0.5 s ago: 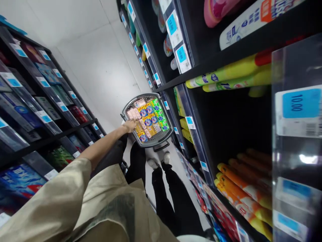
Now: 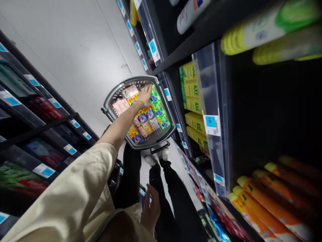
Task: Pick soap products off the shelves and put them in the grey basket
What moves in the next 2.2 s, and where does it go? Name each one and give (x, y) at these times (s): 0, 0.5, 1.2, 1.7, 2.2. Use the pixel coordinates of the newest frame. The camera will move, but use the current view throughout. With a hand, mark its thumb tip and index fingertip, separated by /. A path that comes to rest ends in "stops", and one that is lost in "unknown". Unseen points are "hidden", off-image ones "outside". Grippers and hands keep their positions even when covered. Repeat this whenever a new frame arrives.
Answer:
green soap multipack: (155, 97) (151, 97) (134, 155) hidden hidden
left hand: (154, 106)/(151, 84) (151, 106)/(144, 88) (138, 146)/(134, 124) unknown

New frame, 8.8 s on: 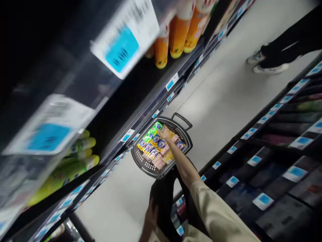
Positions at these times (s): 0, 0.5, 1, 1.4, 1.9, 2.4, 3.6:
green soap multipack: (157, 127) (159, 132) (164, 140) outside hidden hidden hidden
left hand: (158, 204)/(153, 195) (162, 212)/(157, 196) (168, 215)/(163, 200) outside unknown
right hand: (156, 128)/(160, 124) (160, 134)/(166, 128) (165, 145)/(170, 142) outside unknown

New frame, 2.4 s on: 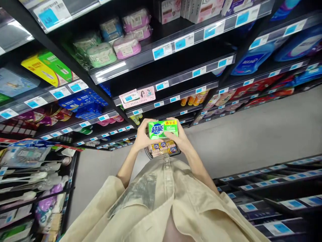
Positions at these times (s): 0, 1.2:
left hand: (164, 142)/(156, 122) (165, 141)/(167, 130)
right hand: (163, 132)/(166, 120) (162, 137)/(176, 118)

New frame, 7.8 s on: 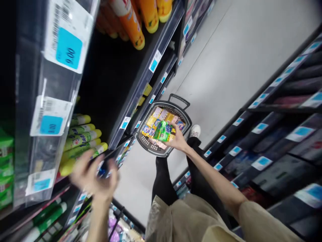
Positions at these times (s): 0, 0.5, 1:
green soap multipack: (164, 132) (177, 138) (181, 133)
left hand: (135, 153)/(126, 142) (178, 138)/(174, 124) (178, 149)/(176, 124)
right hand: (161, 142)/(167, 124) (180, 161)/(193, 127) (188, 136)/(194, 133)

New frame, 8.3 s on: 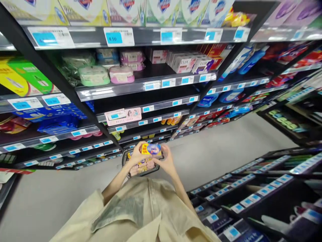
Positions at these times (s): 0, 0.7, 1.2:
yellow soap multipack: (150, 149) (131, 141) (129, 144)
left hand: (152, 155)/(148, 144) (137, 154)/(136, 140) (135, 156)/(138, 141)
right hand: (153, 159)/(161, 144) (148, 143)/(149, 139) (137, 144)/(133, 147)

